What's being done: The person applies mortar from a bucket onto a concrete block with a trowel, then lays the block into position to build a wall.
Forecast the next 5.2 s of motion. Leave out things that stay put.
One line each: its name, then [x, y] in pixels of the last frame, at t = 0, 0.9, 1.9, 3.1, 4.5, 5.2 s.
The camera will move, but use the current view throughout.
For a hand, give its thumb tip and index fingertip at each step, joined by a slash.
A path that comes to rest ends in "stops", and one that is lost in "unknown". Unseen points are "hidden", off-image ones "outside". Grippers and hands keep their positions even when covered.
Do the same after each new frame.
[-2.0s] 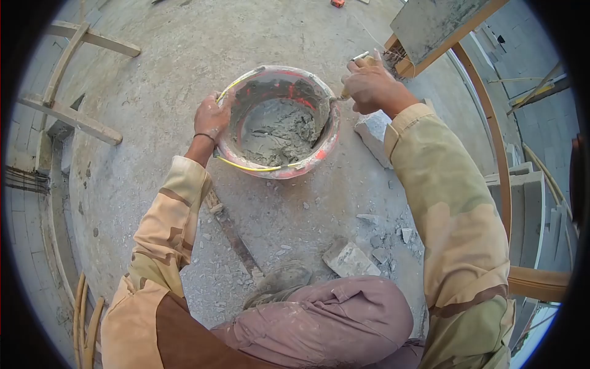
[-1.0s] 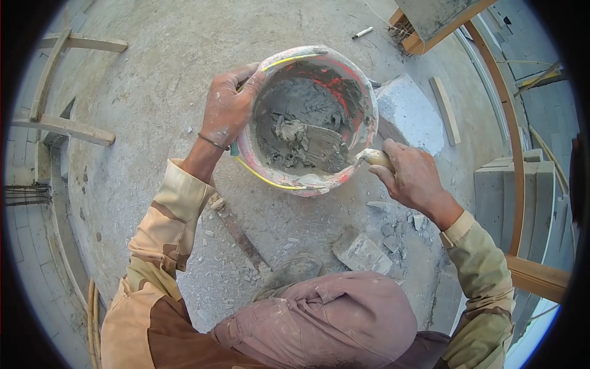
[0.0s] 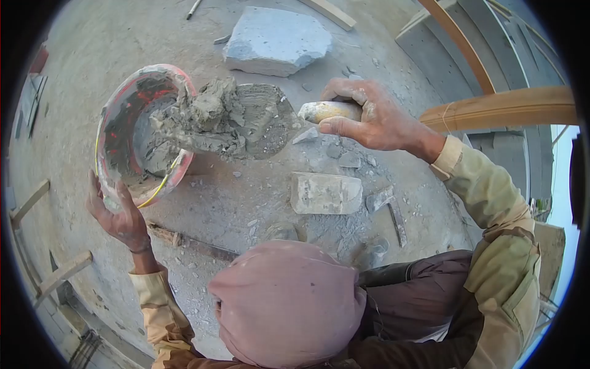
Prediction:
trowel with wooden handle: [267, 118] [410, 157] [372, 161] [334, 168] [366, 162] [356, 138]
small cut concrete block: [326, 194] [338, 136] [322, 105] [294, 113] [296, 129] [323, 146]
left hand: [124, 183]/[98, 176] [322, 153]/[330, 135] [299, 112]/[322, 92] [294, 118]/[295, 101] [265, 133]/[299, 114] [288, 147]/[322, 129]
right hand: [324, 128]/[331, 110] [425, 193]/[422, 184] [419, 186]/[420, 169] [391, 204]/[388, 194] [411, 190]/[413, 174] [402, 170]/[404, 153]

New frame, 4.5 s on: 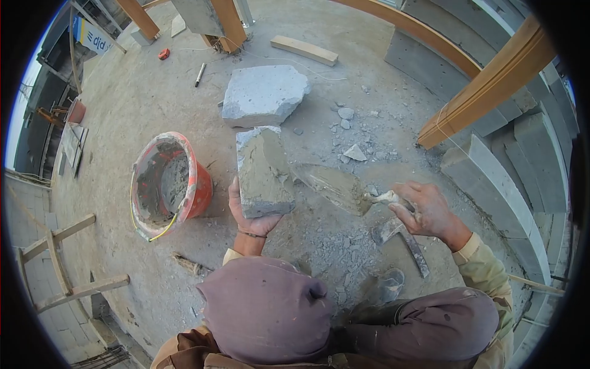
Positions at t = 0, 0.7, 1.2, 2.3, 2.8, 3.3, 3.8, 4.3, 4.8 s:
trowel with wooden handle: [348, 192] [332, 171] [311, 189] [307, 188] [312, 202] [333, 196] [247, 121] [157, 188] [166, 199]
small cut concrete block: [265, 172] [287, 183] [272, 172] [272, 174] [266, 177] [264, 175] [258, 183] [269, 202] [269, 200]
left hand: [236, 178]/[266, 159] [252, 187]/[284, 168] [244, 179]/[267, 159] [267, 182]/[262, 166] [245, 180]/[267, 163] [234, 180]/[261, 161] [260, 202]/[231, 180] [256, 211]/[282, 201] [258, 216]/[275, 196]
right hand: [388, 213]/[388, 195] [371, 193]/[372, 175] [357, 218]/[358, 208] [341, 221]/[347, 219] [352, 225]/[354, 209] [367, 226]/[368, 212] [298, 134]/[286, 115] [151, 171]/[158, 160] [162, 176]/[170, 169]

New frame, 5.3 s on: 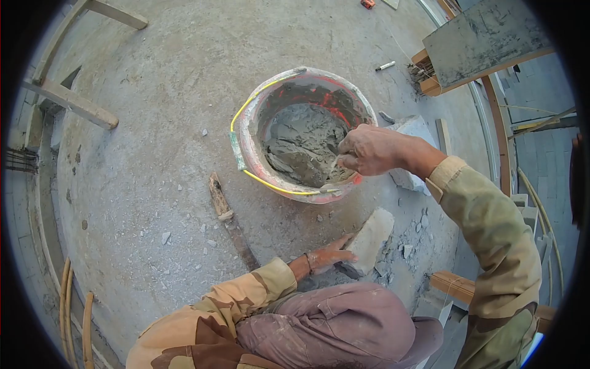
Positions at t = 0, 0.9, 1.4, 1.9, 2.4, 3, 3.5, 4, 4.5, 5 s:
trowel with wooden handle: [315, 166] [320, 169] [436, 248] [410, 282] [416, 288] [421, 290] [417, 288] [427, 284] [430, 291] [433, 279]
small cut concrete block: [367, 243] [359, 240] [388, 248] [416, 259] [424, 273] [425, 272] [432, 278] [438, 281] [439, 280] [444, 280]
left hand: [355, 261]/[356, 237] [348, 273]/[341, 228] [375, 265]/[375, 205] [406, 270]/[423, 227] [403, 280]/[447, 255] [412, 282]/[446, 235] [413, 286]/[457, 257] [412, 290]/[463, 261] [412, 286]/[459, 276] [436, 292]/[460, 248]
right hand: [348, 160]/[354, 160] [347, 178]/[352, 183] [436, 278]/[433, 274] [411, 308]/[418, 303] [414, 309]/[417, 304] [413, 311]/[414, 308] [410, 313]/[413, 307] [421, 305]/[421, 298] [419, 317]/[425, 309] [420, 305]/[430, 299]

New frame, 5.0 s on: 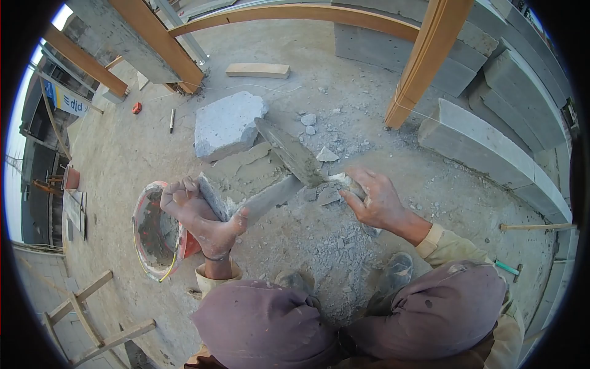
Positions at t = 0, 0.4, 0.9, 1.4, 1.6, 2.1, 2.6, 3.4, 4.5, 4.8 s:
trowel with wooden handle: [304, 166] [332, 173] [271, 213] [326, 163] [296, 187] [299, 189] [144, 227] [162, 235] [187, 153] [301, 167]
small cut concrete block: [251, 182] [225, 179] [243, 182] [244, 203] [246, 212] [235, 207] [230, 214] [228, 225] [206, 214] [225, 168]
left hand: [247, 207]/[176, 181] [228, 205]/[166, 188] [262, 205]/[209, 181] [220, 219]/[174, 188] [199, 227]/[185, 192] [191, 230]/[204, 206] [229, 242]/[231, 228] [236, 253]/[221, 233] [205, 250]/[216, 217] [199, 172]/[231, 153]
right hand: [348, 193]/[349, 172] [362, 202]/[364, 195] [320, 242]/[324, 227] [354, 193]/[352, 177] [346, 198]/[342, 175] [348, 193]/[339, 175] [140, 195]/[136, 189] [150, 214]/[156, 208] [202, 158]/[221, 161] [332, 189]/[330, 180]

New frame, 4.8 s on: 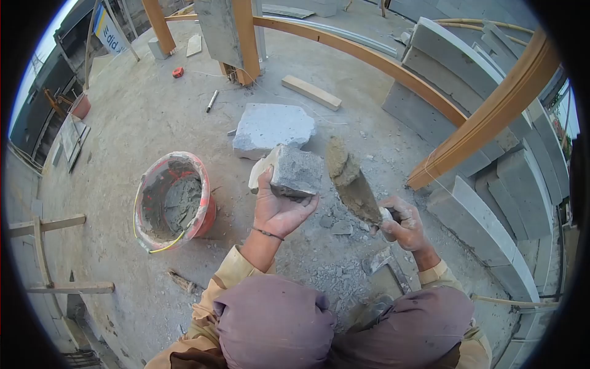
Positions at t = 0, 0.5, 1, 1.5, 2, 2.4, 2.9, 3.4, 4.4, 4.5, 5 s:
trowel with wooden handle: [360, 196] [367, 215] [326, 215] [323, 206] [174, 206] [172, 200] hidden hidden hidden hidden hidden
small cut concrete block: [287, 172] [298, 183] [269, 177] [267, 174] [271, 211] [280, 215] [469, 213] [480, 168] [458, 169] [452, 173] [446, 177]
left hand: [265, 165]/[293, 160] [289, 177]/[309, 180] [309, 183]/[269, 176] [309, 190]/[272, 171] [294, 230]/[257, 207] [289, 247]/[259, 217] [431, 249]/[457, 179] [389, 155]/[375, 134] [383, 156]/[370, 133] [389, 156]/[375, 134] [389, 164]/[379, 142]
right hand: [382, 222]/[377, 214] [390, 236]/[395, 229] [338, 244]/[339, 246] [336, 243]/[339, 241] [239, 211]/[232, 195] [215, 208]/[211, 182] [490, 235]/[503, 182] [499, 171]/[506, 147] [469, 176]/[475, 148] [461, 181]/[469, 152] [454, 187]/[462, 157]

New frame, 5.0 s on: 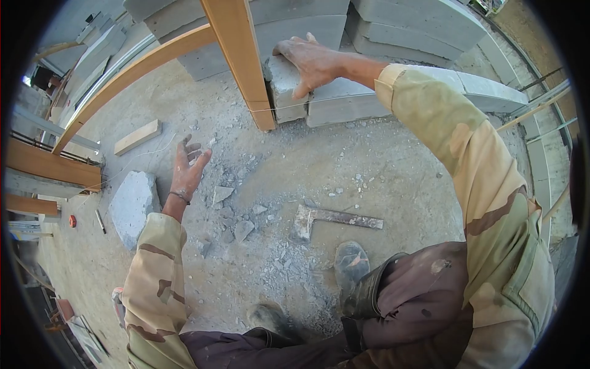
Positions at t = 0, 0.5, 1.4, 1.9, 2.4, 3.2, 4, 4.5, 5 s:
small cut concrete block: [287, 89] [289, 101] stops
metal hatchet: [332, 218] [332, 218] [332, 218] [332, 218] [332, 218] [332, 218] [330, 210] [341, 192] [328, 48]
left hand: [208, 150]/[189, 136] [202, 155]/[184, 140] [281, 127]/[241, 94] [270, 137]/[225, 102] [243, 157]/[201, 124] [219, 200]/[196, 155] [245, 170]/[220, 129] [282, 135]/[258, 96] [284, 128]/[256, 89]
right hand: [297, 95]/[278, 53] [300, 107]/[284, 71] [329, 99]/[336, 70] [316, 115]/[320, 75] [312, 127]/[314, 81] [354, 107]/[344, 78] [349, 218]/[351, 204] [351, 213]/[346, 209] [333, 86]/[340, 79]

